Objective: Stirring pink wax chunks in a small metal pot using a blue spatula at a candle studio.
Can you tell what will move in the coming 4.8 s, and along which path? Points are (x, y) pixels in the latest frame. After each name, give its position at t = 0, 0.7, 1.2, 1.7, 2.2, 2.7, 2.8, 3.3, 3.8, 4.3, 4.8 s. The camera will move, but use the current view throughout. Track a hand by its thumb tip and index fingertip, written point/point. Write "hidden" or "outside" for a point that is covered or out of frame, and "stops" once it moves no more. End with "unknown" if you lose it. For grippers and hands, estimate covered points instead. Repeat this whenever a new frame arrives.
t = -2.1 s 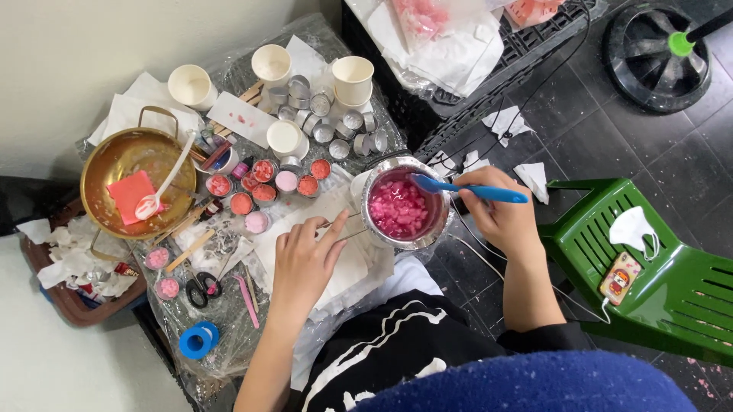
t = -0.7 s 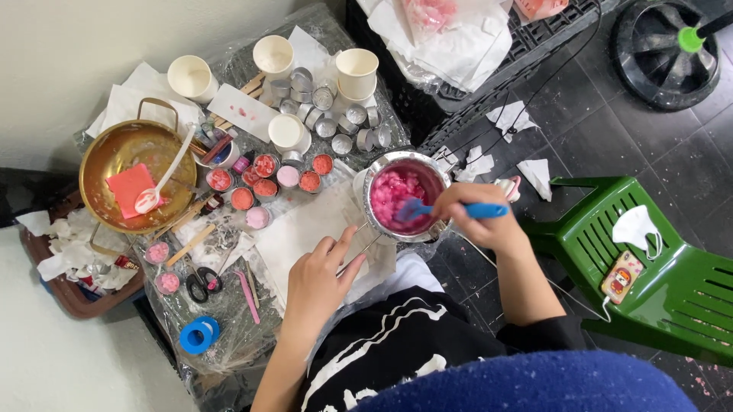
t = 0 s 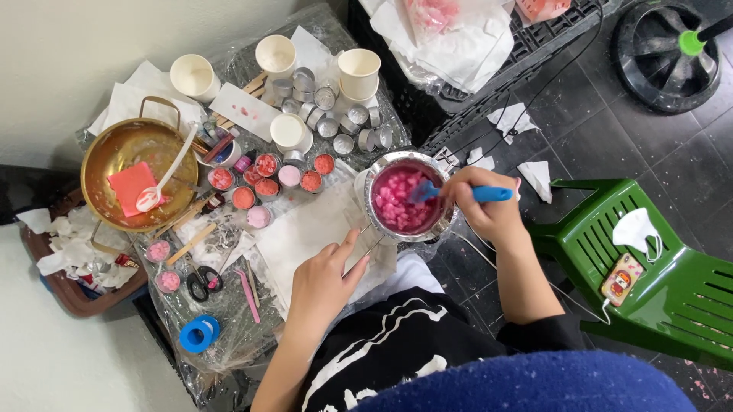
blue spatula: (458, 193) (447, 204) (446, 195) (451, 190) (453, 187) (448, 196) (451, 186) (452, 190) (449, 195) stops
right hand: (460, 183)/(450, 193) (444, 196)/(439, 201) (443, 192)/(439, 194) (447, 181)/(443, 188) (449, 175)/(447, 184) (443, 181)/(441, 194) (447, 174)/(443, 184) (447, 177)/(444, 190) (443, 181)/(439, 194) (442, 193)/(437, 203) (437, 190)/(432, 198)

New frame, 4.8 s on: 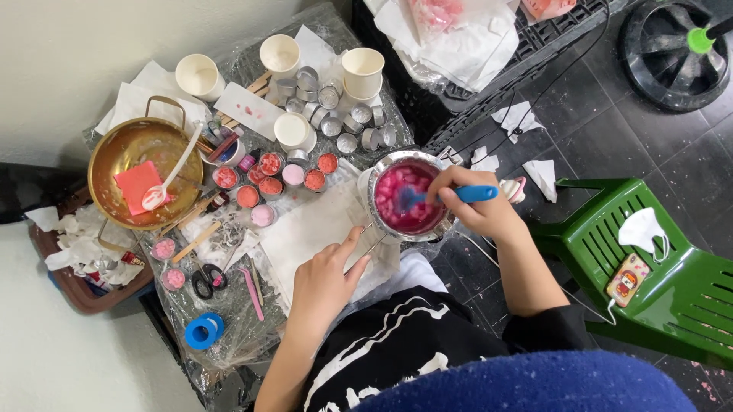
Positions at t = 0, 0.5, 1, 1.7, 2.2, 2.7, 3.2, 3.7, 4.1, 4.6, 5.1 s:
blue spatula: (447, 196) (448, 188) (449, 185) (472, 195) (455, 222) (451, 207) (468, 195) (450, 195) (466, 181) (459, 180) (450, 188)
right hand: (440, 190)/(435, 197) (444, 184)/(439, 189) (444, 179)/(440, 184) (457, 213)/(468, 195) (443, 221)/(451, 222) (446, 205)/(445, 207) (464, 183)/(458, 196) (448, 187)/(443, 197) (467, 160)/(460, 176) (460, 162)/(456, 177) (447, 170)/(445, 187)

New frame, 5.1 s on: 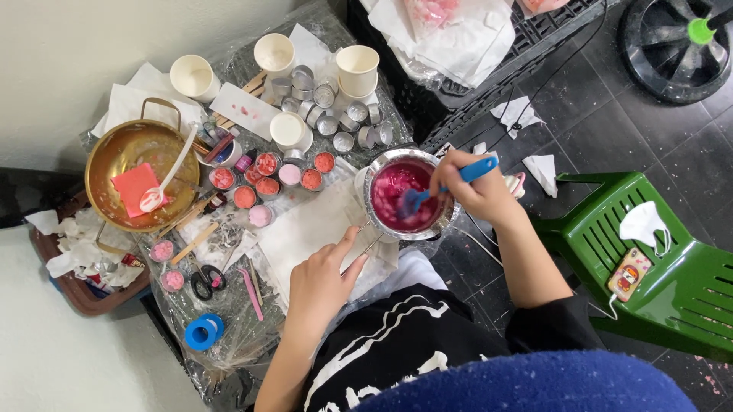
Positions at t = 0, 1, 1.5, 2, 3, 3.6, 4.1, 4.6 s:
blue spatula: (447, 185) (503, 206) (519, 210) (469, 185) (464, 187) (462, 185) (454, 198) (462, 185)
right hand: (443, 168)/(442, 184) (525, 201)/(511, 207) (551, 211)/(534, 210) (474, 179)/(468, 185) (469, 189)/(470, 184) (465, 191)/(462, 183) (460, 193)/(460, 209) (471, 178)/(468, 194)

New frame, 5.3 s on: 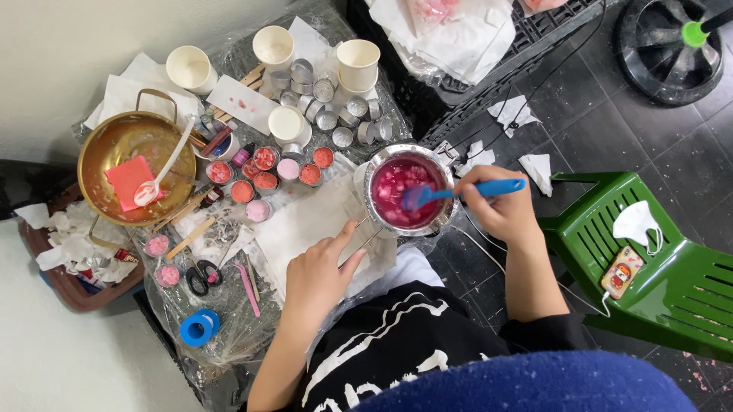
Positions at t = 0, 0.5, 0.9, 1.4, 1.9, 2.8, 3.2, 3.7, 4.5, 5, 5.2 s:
blue spatula: (462, 192) (447, 201) (463, 187) (454, 198) (447, 197) (459, 189) (447, 188) (454, 178) (456, 178) (455, 184) (445, 190)
left hand: (364, 253)/(353, 222) (349, 239)/(341, 209) (358, 250)/(351, 218) (367, 255)/(359, 225) (368, 257)/(361, 226) (364, 255)/(357, 223) stops
right hand: (465, 186)/(461, 191) (453, 199)/(448, 203) (469, 180)/(463, 188) (459, 191)/(456, 199) (449, 193)/(444, 200) (463, 179)/(456, 187) (446, 185)/(440, 191) (458, 169)/(451, 176) (459, 166)/(453, 174) (460, 171)/(453, 182) (447, 179)/(443, 189)

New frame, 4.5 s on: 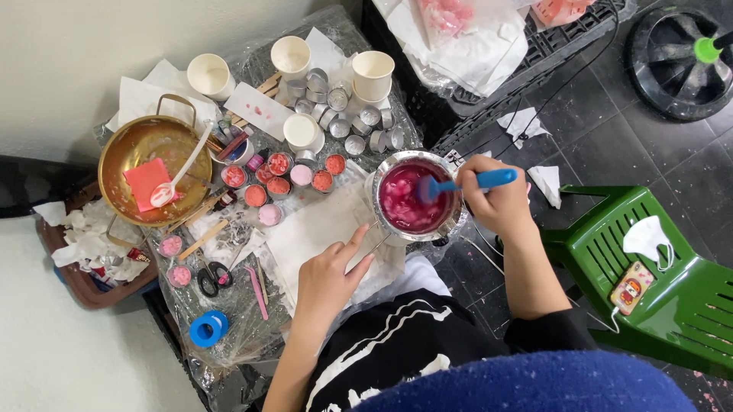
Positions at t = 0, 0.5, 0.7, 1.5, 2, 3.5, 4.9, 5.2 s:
blue spatula: (464, 183) (463, 189) (453, 195) (454, 194) (483, 191) (468, 201) (458, 197) (455, 200)
right hand: (467, 172)/(461, 180) (468, 177)/(461, 187) (455, 185)/(451, 194) (457, 184)/(452, 195) (492, 188)/(489, 184) (477, 203)/(471, 194) (458, 201)/(455, 197) (459, 201)/(454, 198)

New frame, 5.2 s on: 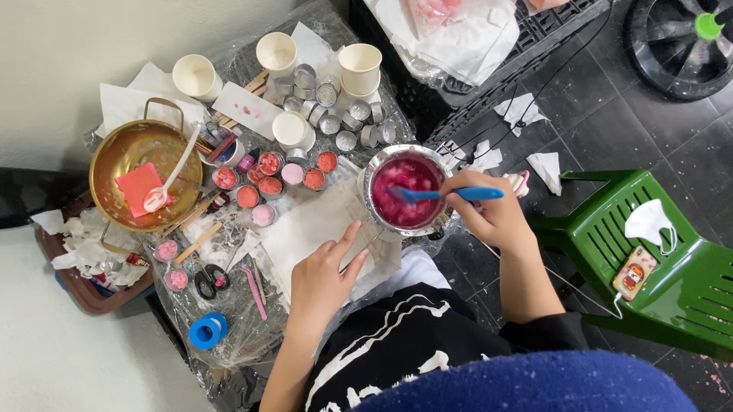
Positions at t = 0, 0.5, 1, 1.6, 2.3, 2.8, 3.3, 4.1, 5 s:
blue spatula: (446, 195) (453, 180) (457, 188) (468, 175) (434, 146) (398, 160) (429, 171) (443, 153) (443, 208)
left hand: (366, 254)/(358, 220) (366, 253)/(357, 221) (364, 252)/(355, 220) (375, 230)/(353, 206) (375, 235)/(358, 212) (369, 229)/(352, 207) (369, 228)/(353, 202) (367, 228)/(352, 208) (375, 231)/(359, 213)
right hand: (450, 196)/(445, 193) (458, 182)/(454, 179) (450, 192)/(457, 181) (455, 176)/(479, 162) (431, 147)/(440, 133) (392, 169)/(396, 160) (426, 181)/(432, 173) (440, 159)/(436, 152) (425, 195)/(438, 204)

